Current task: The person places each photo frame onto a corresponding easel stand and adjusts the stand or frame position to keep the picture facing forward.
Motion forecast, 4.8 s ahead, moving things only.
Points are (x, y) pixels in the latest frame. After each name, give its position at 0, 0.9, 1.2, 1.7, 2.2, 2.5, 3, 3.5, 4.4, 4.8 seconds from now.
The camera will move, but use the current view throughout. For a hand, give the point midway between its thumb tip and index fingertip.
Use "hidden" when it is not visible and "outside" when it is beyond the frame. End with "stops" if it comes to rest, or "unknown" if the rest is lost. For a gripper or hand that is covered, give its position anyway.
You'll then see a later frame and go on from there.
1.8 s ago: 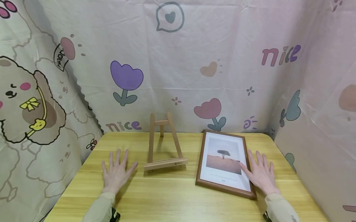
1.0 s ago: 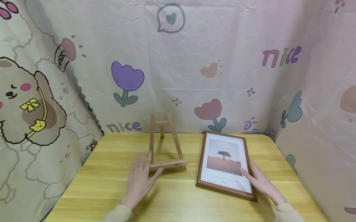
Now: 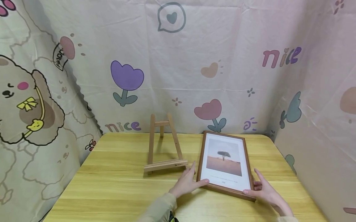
wooden photo frame with tree picture: (224, 164) (224, 163) (224, 163) (224, 163) (224, 164) (225, 162) (224, 161) (225, 159) (227, 154) (227, 150)

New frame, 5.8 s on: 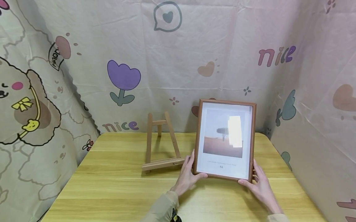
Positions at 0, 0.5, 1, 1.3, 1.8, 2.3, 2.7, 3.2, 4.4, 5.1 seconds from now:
wooden photo frame with tree picture: (224, 139) (222, 137) (218, 134) (214, 132) (203, 130) (191, 129) (181, 127) (170, 126) (159, 126) (160, 127)
left hand: (197, 163) (195, 162) (190, 160) (186, 159) (177, 158) (166, 157) (156, 158) (147, 158) (136, 157) (137, 157)
right hand: (244, 170) (242, 168) (238, 165) (233, 163) (223, 159) (212, 156) (203, 154) (193, 151) (181, 149) (181, 150)

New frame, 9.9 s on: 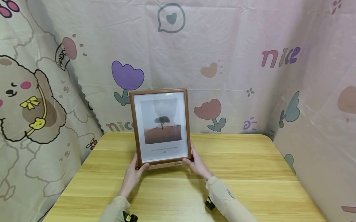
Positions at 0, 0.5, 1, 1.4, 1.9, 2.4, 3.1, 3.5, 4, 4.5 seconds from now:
wooden photo frame with tree picture: (162, 127) (163, 127) (165, 127) (167, 127) (169, 126) (172, 126) (176, 125) (179, 125) (181, 125) (183, 125)
small wooden easel stand: (166, 165) (167, 165) (168, 165) (170, 164) (171, 164) (174, 164) (177, 164) (179, 164) (181, 163) (182, 163)
left hand: (137, 158) (139, 158) (140, 157) (141, 157) (144, 157) (146, 157) (150, 156) (153, 155) (154, 155) (156, 154)
right hand: (184, 151) (185, 151) (187, 151) (188, 151) (190, 152) (192, 152) (196, 152) (198, 152) (200, 151) (202, 152)

